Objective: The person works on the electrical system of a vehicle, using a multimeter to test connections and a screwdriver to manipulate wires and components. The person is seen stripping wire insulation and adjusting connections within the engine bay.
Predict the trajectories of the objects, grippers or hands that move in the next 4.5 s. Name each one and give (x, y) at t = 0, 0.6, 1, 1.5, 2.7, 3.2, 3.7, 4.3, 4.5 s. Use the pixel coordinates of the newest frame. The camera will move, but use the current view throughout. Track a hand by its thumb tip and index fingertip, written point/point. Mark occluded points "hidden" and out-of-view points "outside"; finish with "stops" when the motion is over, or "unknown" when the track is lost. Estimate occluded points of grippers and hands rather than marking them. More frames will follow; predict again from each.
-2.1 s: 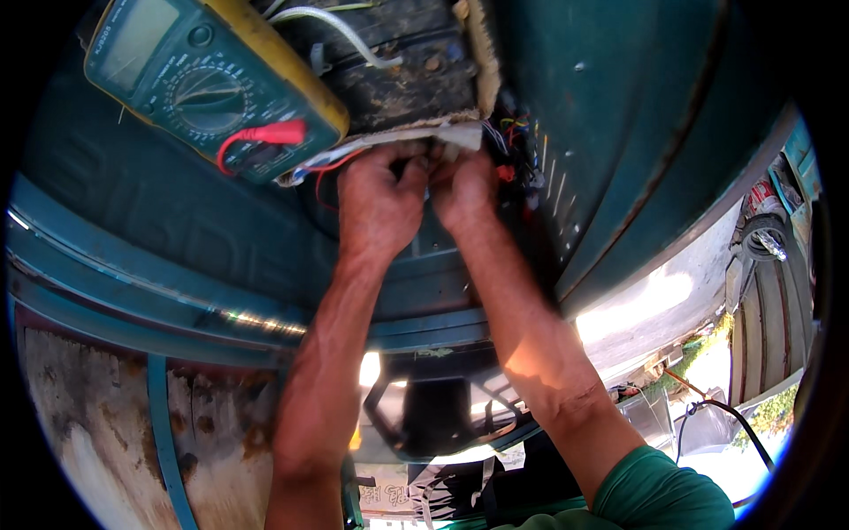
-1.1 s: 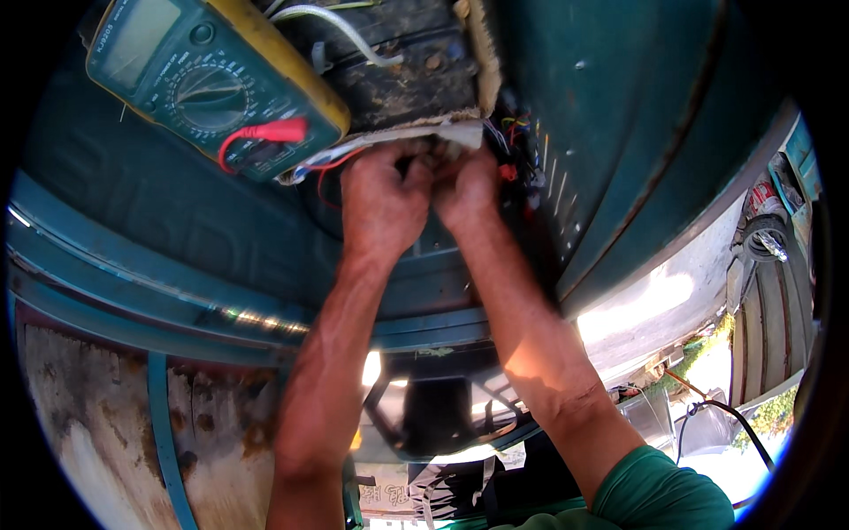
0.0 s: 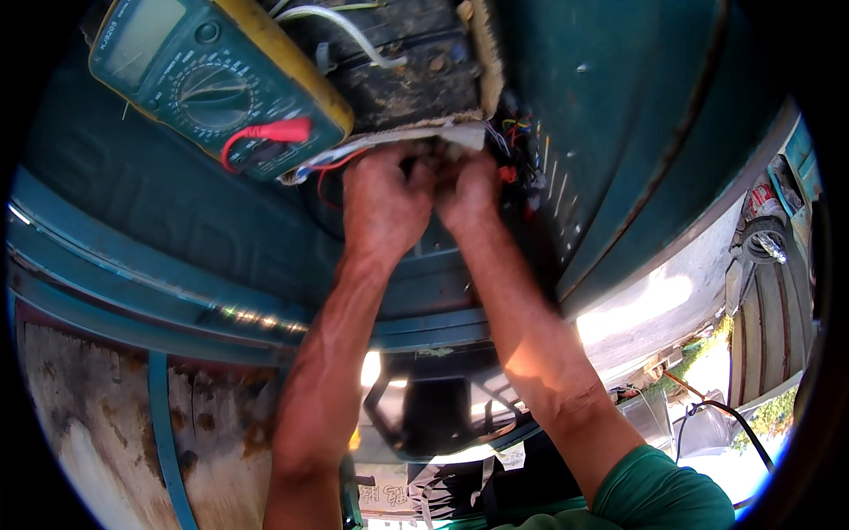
small dark-handled screwdriver: (410, 164) (414, 161) hidden hidden (385, 177) (384, 240) (401, 230) (422, 219) (429, 215)
wire bundle with connector: (460, 148) (460, 148) (459, 151) (458, 150) hidden hidden hidden hidden (482, 139)
left hand: (421, 159)/(422, 151) (425, 158)/(427, 151) (432, 156)/(432, 151) (436, 157)/(430, 147) (404, 165)/(401, 156) (403, 224)/(405, 214) (441, 207)/(436, 187) (438, 207)/(444, 189) (442, 202)/(445, 187)
right hand: (459, 137)/(449, 128) (460, 138)/(452, 130) (462, 137)/(453, 130) (466, 131)/(447, 124) (437, 144)/(441, 132) (439, 152)/(445, 139) (442, 166)/(450, 139) (443, 170)/(450, 156) (459, 142)/(463, 149)

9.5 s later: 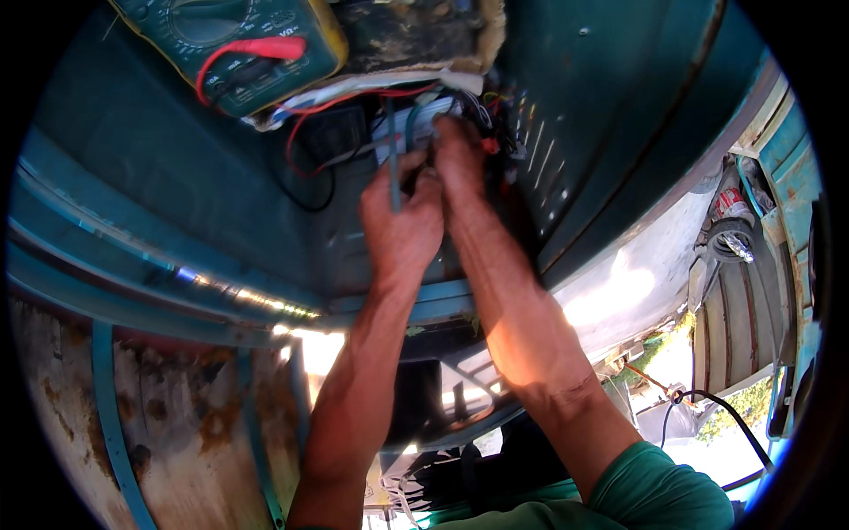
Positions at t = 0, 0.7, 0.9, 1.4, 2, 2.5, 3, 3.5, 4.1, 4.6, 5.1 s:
small dark-handled screwdriver: (413, 180) (416, 174) (415, 173) (416, 170) (415, 177) (416, 194) (393, 284) hidden hidden hidden hidden
wire bundle with connector: (464, 111) (469, 112) (469, 112) (471, 113) (469, 113) (471, 121) (465, 122) (446, 118) (444, 114) (445, 111) (443, 106)
left hand: (429, 173)/(427, 158) (425, 176)/(425, 159) (424, 175)/(424, 157) (423, 169)/(424, 153) (424, 173)/(424, 155) (425, 191)/(424, 177) (413, 286)/(410, 267) (430, 125)/(416, 119) (447, 106)/(433, 96) (444, 106)/(428, 93) (436, 104)/(416, 97)
right hand: (438, 118)/(435, 117) (435, 125)/(436, 123) (436, 124)/(439, 123) (437, 125)/(439, 122) (448, 120)/(436, 124) (452, 129)/(439, 133) (437, 142)/(439, 123) (431, 143)/(432, 127) (429, 144)/(428, 129) (432, 130)/(425, 118) (434, 126)/(434, 108)

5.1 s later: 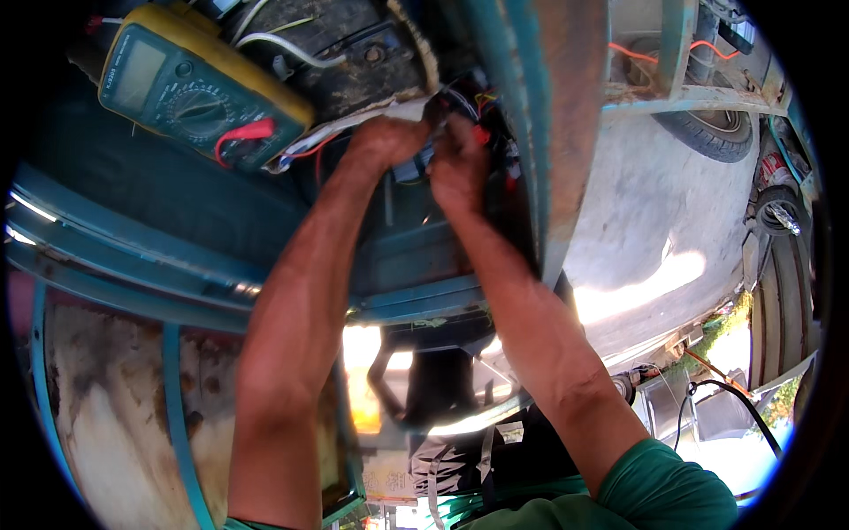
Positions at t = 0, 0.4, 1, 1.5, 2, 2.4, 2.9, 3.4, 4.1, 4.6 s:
small dark-handled screwdriver: hidden hidden hidden (328, 227) (370, 211) (390, 173) (391, 171) (390, 171) (396, 165) (394, 161)
wire bundle with connector: (446, 114) (447, 119) hidden hidden hidden (441, 131) stops
left hand: (435, 115)/(421, 108) (421, 124)/(418, 113) (402, 136)/(400, 127) (348, 219)/(339, 202) (373, 223)/(357, 188) (397, 174)/(393, 147) (399, 171)/(394, 145) (400, 170)/(393, 145) (400, 162)/(389, 143) (399, 156)/(391, 139)
right hand: (441, 134)/(440, 116) (444, 137)/(442, 118) (441, 142)/(448, 117) (437, 142)/(437, 126) (457, 126)/(449, 132) (450, 103)/(438, 118) (448, 106)/(436, 125) (443, 109)/(436, 125) (438, 110)/(427, 131) (439, 112)/(427, 125)

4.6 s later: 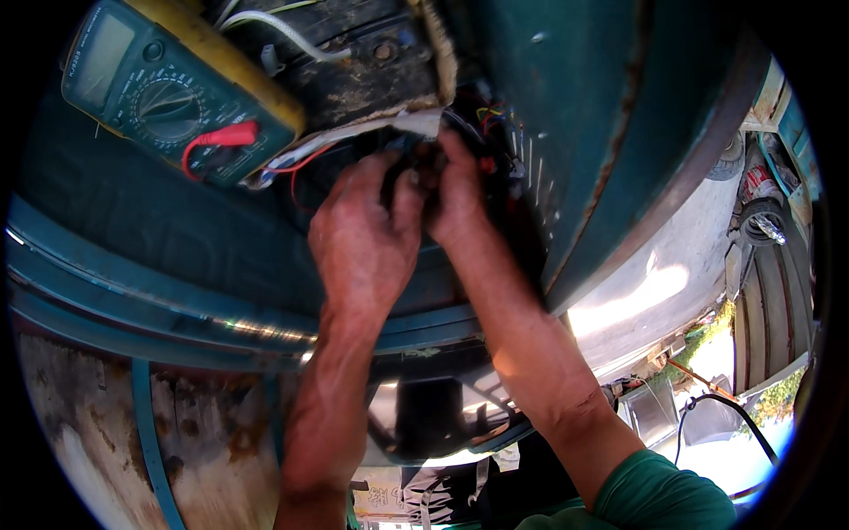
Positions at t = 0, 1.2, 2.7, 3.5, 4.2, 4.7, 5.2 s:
small dark-handled screwdriver: (393, 180) (395, 183) (410, 176) (411, 176) (416, 175) (407, 166) (400, 172)
left hand: (399, 175)/(390, 155) (400, 183)/(390, 159) (411, 188)/(402, 167) (414, 190)/(412, 169) (415, 186)/(416, 166) (409, 182)/(416, 167) (409, 190)/(416, 169)
right hand: (438, 127)/(424, 140) (442, 127)/(420, 145) (435, 135)/(424, 130) (431, 141)/(424, 142) (425, 151)/(423, 142) stops

